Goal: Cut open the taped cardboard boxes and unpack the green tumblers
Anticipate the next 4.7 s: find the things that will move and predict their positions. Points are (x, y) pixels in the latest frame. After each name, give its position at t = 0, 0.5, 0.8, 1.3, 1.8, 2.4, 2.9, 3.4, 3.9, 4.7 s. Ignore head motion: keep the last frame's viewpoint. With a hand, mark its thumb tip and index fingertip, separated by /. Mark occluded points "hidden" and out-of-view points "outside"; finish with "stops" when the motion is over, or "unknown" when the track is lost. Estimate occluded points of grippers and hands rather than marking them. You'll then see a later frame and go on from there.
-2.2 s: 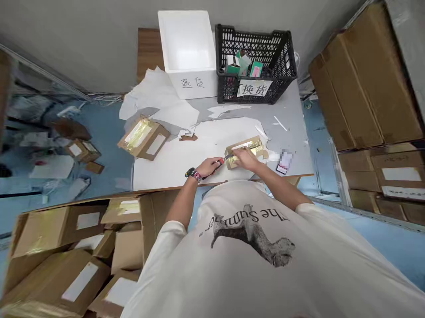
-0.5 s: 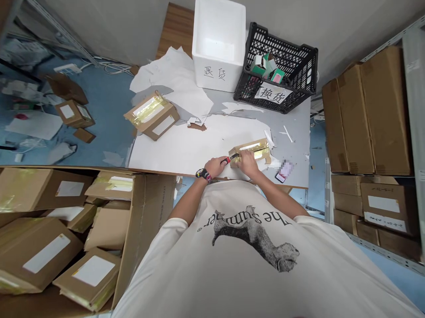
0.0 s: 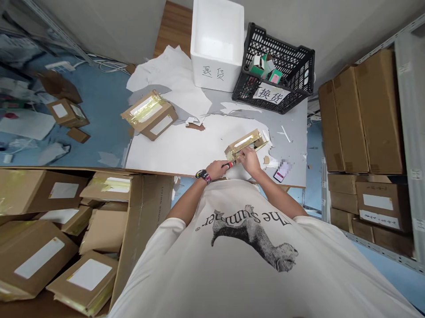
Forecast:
red and black utility knife: (228, 166) (208, 157) (208, 154) (216, 158) (218, 153) (214, 148) (215, 144) (216, 142) (196, 150) (193, 152)
left hand: (227, 166)/(231, 166) (207, 156)/(210, 152) (207, 158)/(208, 150) (215, 164)/(217, 157) (217, 158)/(219, 152) (213, 151)/(217, 146) (213, 148)/(217, 143) (215, 147)/(218, 141) (196, 156)/(193, 149) (231, 146)/(225, 145)
right hand: (240, 157)/(238, 157) (239, 154)/(236, 143) (240, 150)/(236, 146) (239, 150)/(229, 144) (236, 146)/(228, 143) (235, 145)/(228, 142) (236, 144)/(229, 141) (237, 141)/(231, 141) (233, 148)/(232, 142) (253, 145)/(253, 143)

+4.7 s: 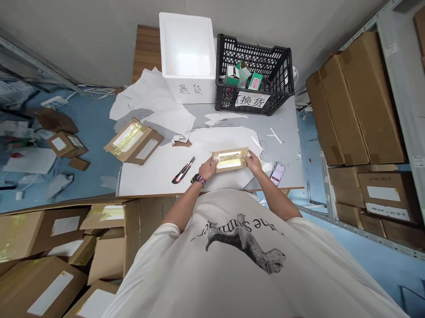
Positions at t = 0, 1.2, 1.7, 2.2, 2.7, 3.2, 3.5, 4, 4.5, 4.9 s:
red and black utility knife: (183, 170) (183, 170) (183, 170) (185, 170) (223, 161) (225, 163) (223, 163) (238, 164) (275, 164) (253, 166)
left hand: (219, 159)/(215, 157) (217, 158)/(211, 151) (210, 176)/(206, 161) (189, 174)/(186, 170) (209, 158)/(210, 154) (215, 170)/(213, 151) (215, 172)/(213, 152) (214, 173)/(211, 154) (212, 173)/(209, 154) (212, 172)/(208, 153)
right hand: (243, 154)/(243, 151) (236, 165)/(240, 152) (241, 177)/(240, 165) (250, 165)/(247, 160) (219, 160)/(220, 152) (228, 164)/(224, 162) (228, 164)/(224, 162) (243, 166)/(238, 164) (273, 168)/(268, 168) (253, 169)/(247, 166)

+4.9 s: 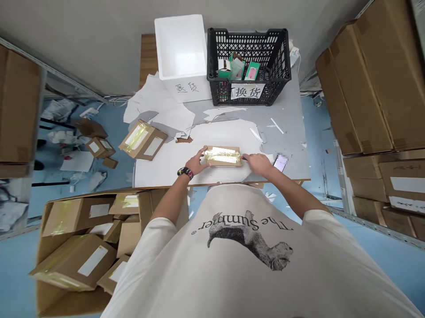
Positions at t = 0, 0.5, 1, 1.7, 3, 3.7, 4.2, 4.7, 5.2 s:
red and black utility knife: (247, 157) (242, 156) (247, 157) (253, 151) (253, 165) (251, 161) (240, 144) (236, 144) (255, 162)
left hand: (210, 165)/(207, 148) (210, 165)/(207, 148) (210, 165)/(205, 148) (227, 165)/(231, 155) (232, 168)/(235, 160) (237, 164)/(234, 156) stops
right hand: (250, 162)/(245, 159) (244, 159)/(239, 157) (252, 160)/(248, 159) (252, 156)/(248, 150) (250, 167)/(250, 170) (248, 162)/(247, 166) (233, 153)/(235, 148) (232, 151)/(233, 148) (250, 164)/(252, 168)

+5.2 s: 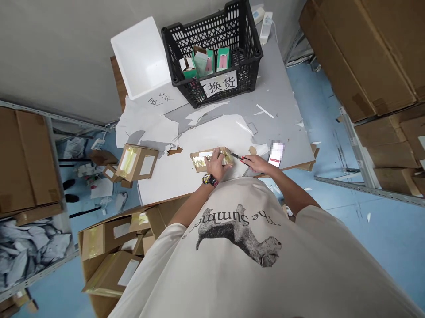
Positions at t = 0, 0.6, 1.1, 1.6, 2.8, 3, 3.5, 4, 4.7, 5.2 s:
red and black utility knife: (244, 160) (241, 161) (240, 161) (238, 159) (236, 153) (235, 154) (238, 156) (238, 157) stops
right hand: (243, 161)/(246, 165) (240, 161)/(241, 165) (239, 162)/(240, 167) (237, 160)/(238, 164) (235, 157)/(236, 158) (235, 157)/(236, 158) (236, 157)/(237, 156) (238, 159)/(240, 162) (237, 160)/(240, 165) (235, 161)/(238, 166)

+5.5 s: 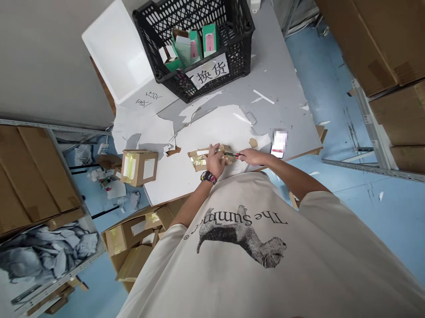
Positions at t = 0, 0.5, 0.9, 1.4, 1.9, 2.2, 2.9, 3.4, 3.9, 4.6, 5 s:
red and black utility knife: (238, 155) (238, 154) (247, 155) (228, 146) (238, 149) (237, 162) (234, 151) (233, 143) (225, 140) stops
left hand: (224, 159)/(226, 158) (224, 157)/(224, 158) (221, 156)/(220, 149) (216, 157)/(218, 146) (215, 154)/(217, 145) (214, 153)/(216, 145) (214, 153)/(216, 145) (219, 160)/(221, 156) (230, 160)/(226, 153) (229, 155)/(227, 157) (227, 158)/(229, 159)
right hand: (237, 158)/(240, 162) (238, 156)/(241, 160) (247, 158)/(248, 161) (223, 158)/(226, 147) (239, 153)/(234, 145) (240, 164)/(235, 156) (240, 154)/(234, 146) (229, 150)/(229, 142) (222, 149)/(223, 144) stops

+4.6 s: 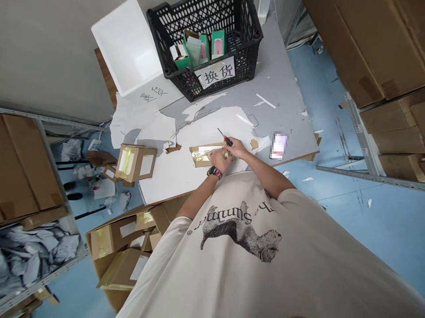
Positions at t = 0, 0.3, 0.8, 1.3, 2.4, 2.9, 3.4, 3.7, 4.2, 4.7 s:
small taped cardboard box: (211, 155) (210, 158) (211, 156) (211, 155) (213, 155) (217, 155) (223, 155) stops
red and black utility knife: (228, 140) (227, 143) (230, 142) (245, 157) (245, 153) (199, 166) (192, 171) (193, 168) (197, 165) (199, 165)
left hand: (230, 155)/(229, 156) (229, 158)/(230, 159) (230, 160)/(227, 153) (226, 163)/(226, 153) (205, 158)/(193, 150) (202, 163)/(201, 158) (194, 170)/(191, 166) (196, 168)/(194, 163) (197, 170)/(200, 162) (198, 169)/(203, 162)
right hand: (223, 146)/(225, 144) (223, 149)/(223, 144) (223, 148)/(227, 146) (238, 148)/(238, 155) (241, 153)/(241, 149) (203, 167)/(199, 162) (214, 165)/(215, 152) (213, 165)/(216, 152) (214, 160)/(215, 156) (217, 158)/(215, 157)

